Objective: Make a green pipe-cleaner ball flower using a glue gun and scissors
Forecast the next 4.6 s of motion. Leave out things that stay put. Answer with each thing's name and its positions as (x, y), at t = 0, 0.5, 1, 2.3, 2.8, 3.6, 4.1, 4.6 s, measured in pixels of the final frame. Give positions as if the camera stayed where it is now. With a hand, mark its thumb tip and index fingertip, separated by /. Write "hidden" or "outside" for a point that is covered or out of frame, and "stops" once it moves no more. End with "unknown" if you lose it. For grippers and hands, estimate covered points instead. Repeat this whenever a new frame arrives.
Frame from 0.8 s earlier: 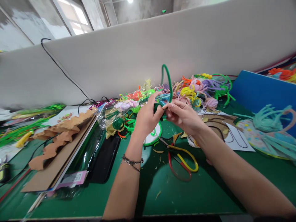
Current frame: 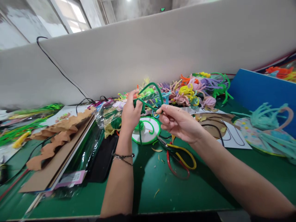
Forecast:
dark green pipe cleaner with coiled ball: (147, 102) (144, 107) (146, 107) (143, 111) (151, 108) (161, 107) (158, 116) (163, 125)
left hand: (140, 101)/(141, 92) (133, 100)/(135, 94) (138, 105)/(140, 102) (135, 110)/(134, 106) (145, 107)/(147, 105) (162, 111)/(160, 110) (158, 116)/(159, 115) (165, 118)/(164, 117)
right hand: (162, 104)/(159, 114) (158, 109)/(159, 121) (163, 103)/(167, 119) (203, 85)/(217, 120) (265, 55)/(287, 103) (185, 161)/(181, 155) (184, 159)/(180, 152) (185, 165)/(176, 162)

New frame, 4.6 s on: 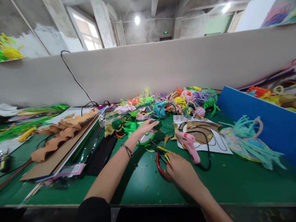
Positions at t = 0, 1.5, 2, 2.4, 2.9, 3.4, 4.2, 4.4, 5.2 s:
scissors with red and yellow handles: (162, 155) (173, 150) (169, 154) (167, 156) (166, 157) (166, 156) (173, 159) (174, 159) (177, 148)
long orange pipe cleaner: (118, 136) (118, 136) (118, 136) (118, 136) (118, 136) (121, 128) (145, 135) (149, 149) (151, 167)
left hand: (159, 122)/(158, 121) (157, 143)/(156, 148) (115, 131)/(118, 126) (116, 132)/(120, 128) (117, 137)/(118, 134) (120, 125)/(121, 128) (150, 135)/(153, 123) (154, 142)/(163, 142) (165, 153)/(164, 158)
right hand: (172, 162)/(165, 160) (168, 162)/(167, 158) (166, 172)/(164, 168) (165, 174)/(163, 168) (165, 179)/(164, 172) (166, 178)/(164, 171) (165, 165)/(168, 170) (169, 164)/(172, 166) (167, 149)/(168, 158)

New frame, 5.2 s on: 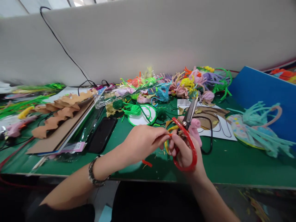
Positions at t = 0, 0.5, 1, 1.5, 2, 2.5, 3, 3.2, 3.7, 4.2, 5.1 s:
scissors with red and yellow handles: (185, 133) (190, 130) (176, 142) (173, 143) (173, 144) (173, 145) (172, 151) (173, 146) (170, 147) (169, 148) (165, 149)
long orange pipe cleaner: (153, 151) (162, 138) (156, 130) (156, 136) (155, 138) (153, 145) (146, 150) (144, 145) (125, 105) (122, 106) (125, 102)
short orange pipe-cleaner piece: hidden hidden hidden hidden hidden (177, 127) hidden hidden hidden hidden (129, 115)
left hand: (168, 137)/(166, 142) (170, 138)/(166, 146) (161, 119)/(166, 130) (167, 125)/(166, 139) (165, 126)/(167, 139) (169, 128)/(168, 142) (165, 131)/(163, 143) (160, 133)/(158, 144) (121, 94)/(130, 97) (123, 109)/(122, 106) (131, 118)/(130, 118)
right hand: (171, 133)/(171, 142) (180, 130)/(180, 137) (177, 153)/(167, 147) (174, 155)/(158, 139) (171, 160)/(162, 146) (179, 156)/(170, 157) (171, 149)/(166, 161) (172, 145)/(166, 155) (170, 146)/(165, 155) unknown

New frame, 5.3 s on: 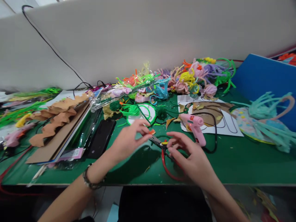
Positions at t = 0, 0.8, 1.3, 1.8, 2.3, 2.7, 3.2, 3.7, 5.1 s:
dark green pipe cleaner with coiled ball: (162, 113) (167, 114) (159, 109) (140, 111) (135, 109) (134, 111) (133, 112) (135, 107) (131, 103)
scissors with red and yellow handles: (167, 150) (169, 151) (169, 151) (169, 151) (169, 151) (169, 151) (169, 151) (169, 151) (170, 144)
short orange pipe-cleaner piece: (152, 132) (198, 144) (226, 140) (205, 97) (160, 87) (161, 83) (157, 86) (160, 87) (140, 82)
left hand: (151, 133)/(149, 127) (173, 122)/(177, 112) (166, 101)/(167, 106) (152, 91)/(156, 97) (151, 88)/(154, 93) (151, 88)/(155, 93) (154, 89)/(161, 96) (158, 87)/(160, 92) (135, 84)/(138, 98)
right hand: (168, 147)/(164, 137) (199, 140)/(196, 145) (217, 141)/(209, 142) (197, 98)/(184, 102) (162, 86)/(151, 87) (163, 85)/(152, 83) (158, 88)/(155, 90) (160, 80)/(162, 82) (181, 147)/(173, 143)

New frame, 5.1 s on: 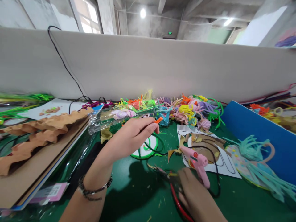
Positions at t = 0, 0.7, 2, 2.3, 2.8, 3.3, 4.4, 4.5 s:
dark green pipe cleaner with coiled ball: (153, 145) (157, 151) (162, 155) (161, 154) (163, 152) (168, 158) stops
scissors with red and yellow handles: (173, 182) (195, 139) (181, 147) (181, 145) (176, 147) (181, 158) stops
short orange pipe-cleaner piece: (159, 121) (165, 123) (170, 129) (169, 128) (166, 125) (175, 133) (179, 132) (178, 132)
left hand: (155, 124)/(154, 136) (161, 127)/(161, 141) (167, 131)/(154, 144) (167, 129)/(155, 142) (166, 127)/(155, 141) (175, 137)/(167, 150) (175, 131)/(179, 126) (175, 131)/(179, 127)
right hand: (186, 188)/(177, 182) (184, 140)/(176, 140) (179, 157)/(178, 157) (182, 151)/(182, 159) (174, 146)/(181, 152) (177, 140)/(173, 136) (183, 131)/(183, 133) (182, 132)/(183, 134)

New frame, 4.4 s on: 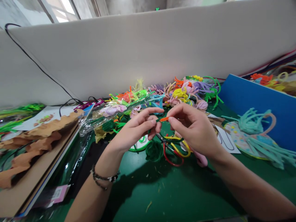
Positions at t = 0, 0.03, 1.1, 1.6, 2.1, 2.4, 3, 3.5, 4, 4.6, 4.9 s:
left hand: (159, 120)/(165, 114) (159, 119)/(165, 114) (162, 123)/(162, 123) (162, 123)/(163, 119) (161, 123)/(164, 119) (161, 124)/(161, 124) (159, 117)/(163, 128) (163, 123)/(160, 132) (162, 122)/(160, 129) (164, 120)/(162, 129) (160, 117)/(158, 126)
right hand: (168, 118)/(168, 120) (168, 119)/(168, 121) (168, 118)/(167, 120) (168, 119)/(166, 121) (168, 119)/(165, 121) (171, 117)/(169, 120) (166, 122)/(164, 125) (166, 122)/(165, 126) (169, 119)/(170, 124) (166, 123)/(165, 125) (169, 123)/(168, 122)

